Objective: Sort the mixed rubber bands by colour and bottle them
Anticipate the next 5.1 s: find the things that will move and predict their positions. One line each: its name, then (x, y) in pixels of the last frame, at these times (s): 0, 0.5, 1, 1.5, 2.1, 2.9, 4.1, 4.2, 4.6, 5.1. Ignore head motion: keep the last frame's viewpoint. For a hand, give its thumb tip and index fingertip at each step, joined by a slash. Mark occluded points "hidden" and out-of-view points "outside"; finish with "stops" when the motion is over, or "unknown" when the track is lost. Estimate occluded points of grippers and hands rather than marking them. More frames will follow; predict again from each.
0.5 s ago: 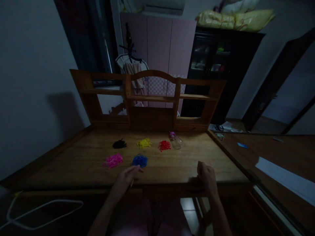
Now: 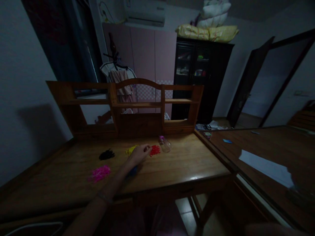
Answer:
clear plastic bottle: (165, 146) (165, 146) (166, 141) (158, 138) (157, 141) stops
pink bottle cap: (161, 139) (161, 139) (162, 137) (150, 137) (149, 142) (150, 144) (150, 143) (149, 143) (149, 143) (147, 143)
left hand: (153, 148)/(152, 150) (149, 148)/(152, 147) (150, 147)/(151, 148) (149, 142)/(149, 133) (150, 143)/(151, 140) (147, 142)/(148, 141) (149, 146)/(152, 139) (150, 146)/(152, 139) (151, 145)/(152, 139) (149, 141)/(149, 142)

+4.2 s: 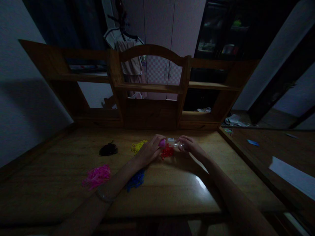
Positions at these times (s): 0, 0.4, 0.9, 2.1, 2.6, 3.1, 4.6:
clear plastic bottle: (174, 144) (174, 144) (173, 145) (191, 123) (192, 126) (186, 144) (179, 144)
pink bottle cap: (162, 143) (162, 143) (158, 143) (161, 138) (165, 134) stops
left hand: (163, 148)/(166, 139) (164, 147)/(166, 138) (162, 142)/(161, 142) (165, 140)/(162, 138) (171, 137)/(168, 131) (170, 155)/(168, 145) (165, 144)/(165, 143)
right hand: (180, 138)/(178, 142) (179, 139)/(177, 142) (178, 141)/(176, 143) (197, 128)/(191, 127) (200, 127)/(195, 127) (191, 138)/(190, 142) (183, 136)/(181, 141)

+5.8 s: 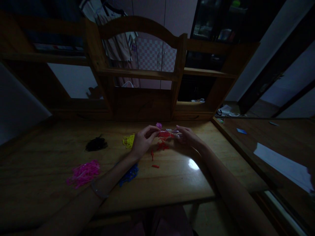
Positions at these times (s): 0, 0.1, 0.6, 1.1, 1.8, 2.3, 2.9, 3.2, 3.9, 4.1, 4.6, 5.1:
clear plastic bottle: (172, 134) (172, 133) (173, 131) (182, 123) (185, 121) (182, 122) (170, 134) (170, 134) (170, 132) (170, 132) (187, 118) (194, 114)
red rubber bands: (164, 135) (165, 134) (167, 130) (184, 127) (188, 126) (188, 127) (177, 135) (177, 135) (177, 134) (177, 135) (187, 124) (194, 122)
left hand: (160, 132)/(160, 131) (160, 132)/(161, 129) (150, 125)/(153, 124) (167, 153)/(167, 135) (165, 149)/(169, 147) (162, 148)/(164, 147) (157, 134)/(155, 130) (157, 132)/(156, 130) (159, 129)/(161, 126) (161, 131)/(158, 126) (154, 131)/(156, 131) (157, 140)/(158, 141)
right hand: (178, 127)/(175, 133) (178, 126)/(175, 133) (180, 124)/(174, 130) (188, 118)/(181, 124) (191, 118)/(185, 123) (190, 118)/(184, 124) (177, 127)/(173, 132) (176, 128)/(173, 132) (178, 125)/(174, 131) (177, 126)/(174, 131) (192, 117)/(184, 120) (200, 115)/(191, 117)

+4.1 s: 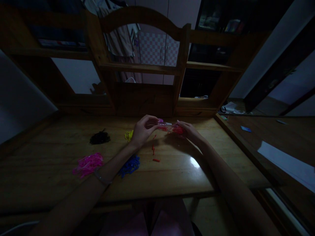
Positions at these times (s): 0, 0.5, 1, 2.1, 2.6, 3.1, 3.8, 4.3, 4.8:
clear plastic bottle: (171, 128) (188, 114) (196, 110) (204, 108) (202, 109) (201, 109) stops
red rubber bands: (178, 130) (189, 120) (196, 118) (202, 116) (200, 117) stops
left hand: (161, 126)/(159, 121) (155, 126)/(157, 126) (158, 135)/(159, 136) (173, 131)/(172, 131) (154, 147)/(153, 147) (155, 148)/(154, 148) (158, 159)/(156, 155) (160, 157)/(157, 156) unknown
right hand: (178, 122)/(175, 127) (194, 112)/(185, 116) (202, 111)/(193, 113) (210, 110)/(202, 110) (207, 111)/(200, 111) stops

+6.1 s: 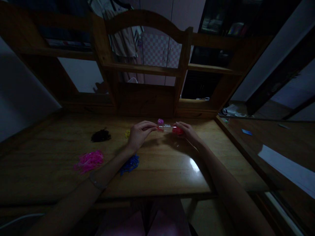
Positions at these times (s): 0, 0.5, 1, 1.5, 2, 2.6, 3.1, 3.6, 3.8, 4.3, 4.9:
clear plastic bottle: (170, 129) (169, 130) (180, 117) (164, 140) (152, 155) (147, 155) (147, 150) (147, 149) stops
red rubber bands: (177, 130) (176, 132) (184, 122) (173, 138) (160, 152) (155, 153) (156, 149) stops
blue rubber bands: (130, 164) (130, 164) (130, 164) (130, 164) (122, 167) (122, 168) (118, 164) (119, 166) (119, 163) (125, 160) (127, 159)
left hand: (158, 129)/(158, 127) (158, 129)/(157, 128) (148, 119)/(149, 118) (126, 172)/(117, 151) (130, 169)/(129, 156) (128, 162)/(130, 157) (124, 158)/(127, 152) (127, 154)/(125, 152) (126, 151)/(124, 143) (130, 152)/(130, 146) (130, 150)/(124, 143)
right hand: (177, 123)/(174, 126) (176, 124)/(172, 128) (188, 114)/(181, 119) (171, 131)/(169, 137) (157, 144)/(157, 149) (152, 146)/(153, 149) (155, 140)/(154, 146) (156, 139)/(153, 146) stops

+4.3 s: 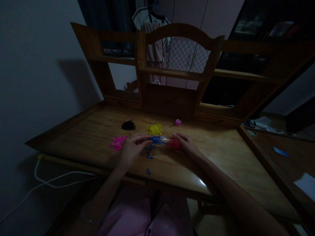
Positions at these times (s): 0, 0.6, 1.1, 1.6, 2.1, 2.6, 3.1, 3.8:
clear plastic bottle: (165, 142) (166, 141) (167, 141) (167, 142) (166, 142) (167, 142) (174, 135) (175, 133)
blue rubber bands: (156, 140) (158, 139) (160, 139) (162, 140) (162, 140) (164, 142) (179, 137) (181, 137)
left hand: (152, 141)/(152, 136) (152, 139)/(148, 133) (152, 138)/(151, 133) (154, 137)/(155, 134) (149, 136)/(151, 130) (145, 133)/(150, 129) (144, 148)/(144, 143) (153, 153)/(154, 149)
right hand: (175, 135)/(171, 139) (175, 135)/(171, 139) (176, 134)/(172, 139) (175, 135)/(171, 140) (176, 134)/(172, 141) (176, 134)/(172, 143) (184, 147)/(173, 140) (181, 141)/(175, 135)

